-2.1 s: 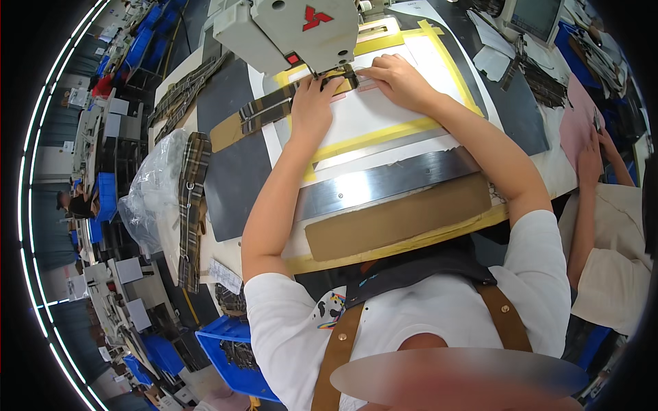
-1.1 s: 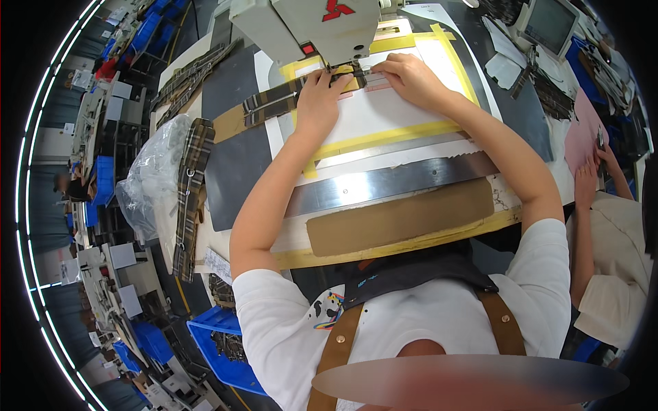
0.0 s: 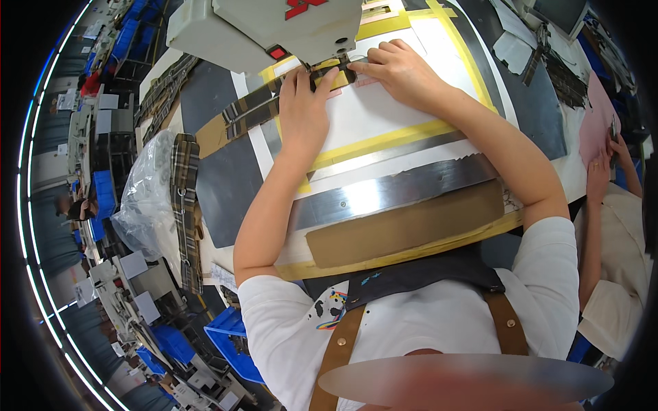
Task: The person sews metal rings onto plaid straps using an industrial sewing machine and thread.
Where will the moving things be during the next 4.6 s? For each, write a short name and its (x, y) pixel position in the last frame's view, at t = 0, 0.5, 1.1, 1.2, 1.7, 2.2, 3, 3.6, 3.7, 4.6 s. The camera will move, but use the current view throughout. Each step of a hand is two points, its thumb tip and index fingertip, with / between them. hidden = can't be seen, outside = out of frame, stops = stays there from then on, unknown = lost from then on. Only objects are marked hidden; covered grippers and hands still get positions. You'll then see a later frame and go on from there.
left hand: (317, 95)/(336, 69) (311, 95)/(335, 68) (351, 97)/(344, 71) (350, 97)/(343, 72) (352, 96)/(345, 70) (349, 91)/(341, 71) stops

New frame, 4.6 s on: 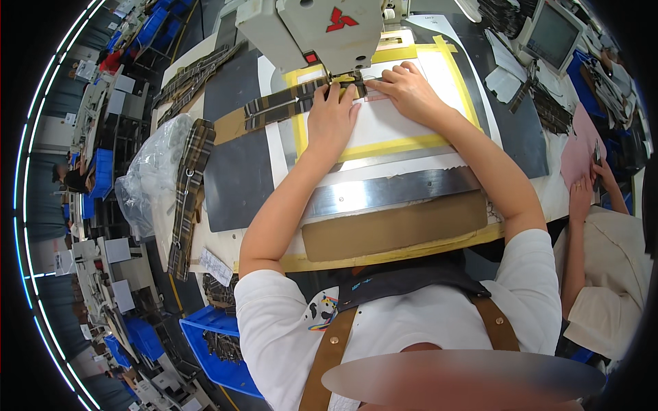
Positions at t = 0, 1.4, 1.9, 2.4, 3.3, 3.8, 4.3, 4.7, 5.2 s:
small pale gray sheet: (504, 84) (504, 84) (504, 84) (504, 84) (504, 84) (499, 81) (473, 80) (377, 144) (350, 100)
left hand: (357, 106)/(353, 86) (354, 99)/(354, 82) (351, 100)/(352, 83) (348, 103)/(349, 84) (354, 114)/(356, 96) (355, 115)/(356, 96) (373, 119)/(368, 97) (364, 129)/(367, 128) (333, 94)/(320, 86)
right hand: (386, 89)/(370, 82) (389, 86)/(370, 80) (391, 86)/(376, 80) (391, 87)/(380, 83) (517, 107)/(517, 99) (494, 97)/(497, 94) (473, 95)/(474, 87) (397, 129)/(396, 117) (371, 88)/(371, 72)

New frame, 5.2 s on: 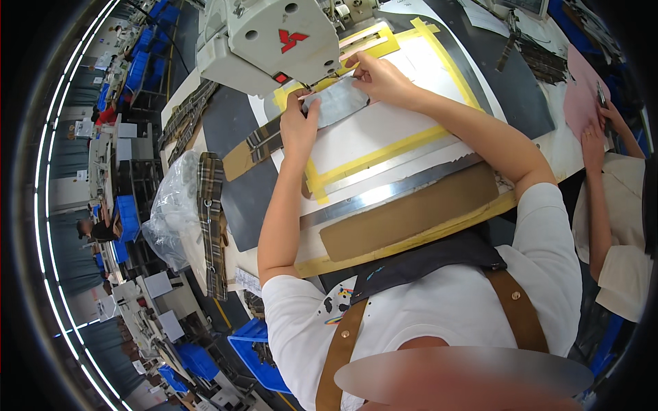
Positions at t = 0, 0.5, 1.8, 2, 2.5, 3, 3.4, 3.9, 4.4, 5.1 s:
plaid strap with tan end: (273, 135) (271, 136) (281, 125) (281, 126) (282, 125) (283, 125) (282, 125) stops
small pale gray sheet: (336, 102) (332, 103) (327, 94) stops
left hand: (320, 100)/(306, 95) (311, 99)/(301, 95) (345, 114)/(350, 93) (344, 111)/(350, 93) (345, 110)/(351, 95) (345, 110)/(351, 95) (344, 110)/(351, 95) (347, 112)/(350, 103) (347, 112)/(348, 102) (349, 114)/(348, 107)
right hand: (354, 85)/(350, 68) (362, 85)/(354, 78) (369, 100)/(361, 90) (371, 104)/(363, 96) (377, 103)/(367, 105) (375, 103)/(368, 103) (380, 101)/(368, 102) (380, 111)/(373, 110) (401, 144)/(392, 138) (400, 144)/(387, 138)

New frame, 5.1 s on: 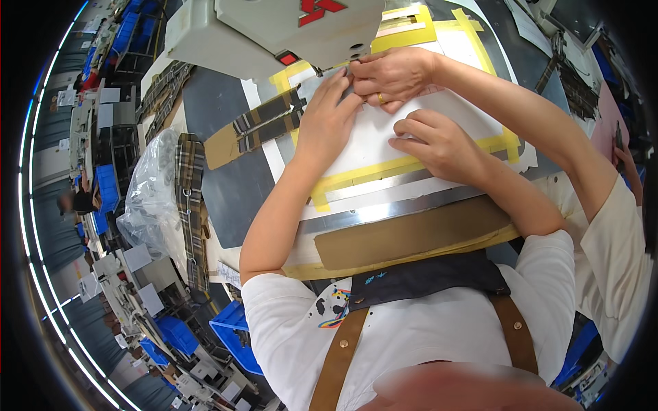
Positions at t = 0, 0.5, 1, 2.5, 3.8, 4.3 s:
left hand: (355, 107)/(355, 99) (356, 104)/(363, 94) (354, 104)/(362, 94) (324, 101)/(349, 93) (351, 104)/(361, 86) (350, 103)/(361, 86)
right hand: (413, 153)/(400, 144) (413, 151)/(399, 143) (410, 100)/(386, 95) (401, 101)/(383, 97) (390, 96)/(375, 84) (386, 99)/(377, 86)

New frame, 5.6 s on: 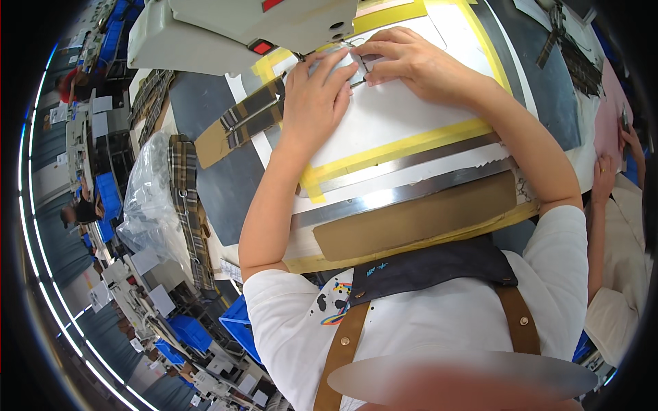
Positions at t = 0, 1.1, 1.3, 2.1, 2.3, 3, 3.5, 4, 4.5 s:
plaid strap with tan end: (257, 110) (256, 114) (257, 113) (257, 112) (256, 113) (253, 105) (252, 97) (250, 92) (249, 85)
small pale gray sheet: (327, 70) (325, 70) (324, 70) (324, 69) (324, 71) (321, 62) (319, 58) (317, 53) (315, 49)
left hand: (345, 85)/(354, 67) (348, 82)/(354, 65) (346, 81)/(351, 65) (346, 80)/(350, 67) (345, 79)/(345, 66) (339, 70)/(337, 56) (337, 66)/(333, 52) (335, 59)/(329, 48) (334, 54)/(314, 42)
right hand: (389, 76)/(382, 79) (392, 71)/(365, 60) (390, 71)/(366, 60) (389, 70)/(364, 61) (389, 69)/(365, 60) (390, 54)/(361, 49) (383, 50)/(356, 43) (379, 43)/(351, 37) (380, 34)/(350, 33)

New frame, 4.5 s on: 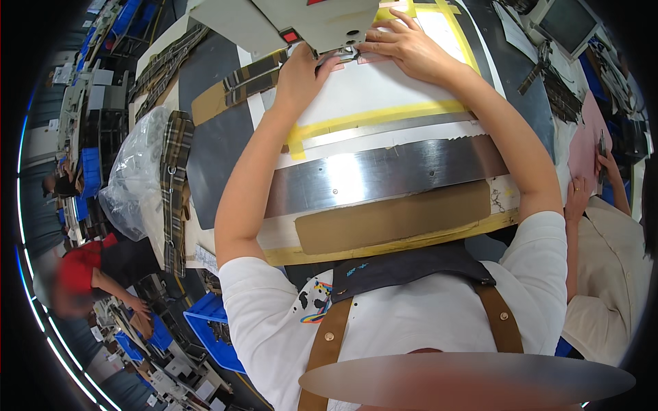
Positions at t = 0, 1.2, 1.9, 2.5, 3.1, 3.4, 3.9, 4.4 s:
plaid strap with tan end: (259, 75) (260, 78) (260, 86) (260, 92) (263, 98) (264, 100) (253, 104) (254, 102)
small pale gray sheet: (325, 54) (327, 58) (326, 62) (328, 65) (329, 71) (331, 72) (325, 74) (334, 70)
left hand: (340, 62)/(324, 48) (339, 64)/(332, 53) (338, 71)/(337, 59) (339, 79)/(339, 66) (340, 85)/(342, 72) (341, 86)/(343, 74) (310, 82)/(293, 59) (307, 68)/(314, 67)
right hand: (384, 50)/(358, 45) (381, 55)/(359, 48) (384, 64)/(362, 55) (382, 73)/(364, 63) (387, 77)/(366, 70) (391, 76)/(367, 71) (394, 73)/(371, 65) (364, 78)/(357, 60)

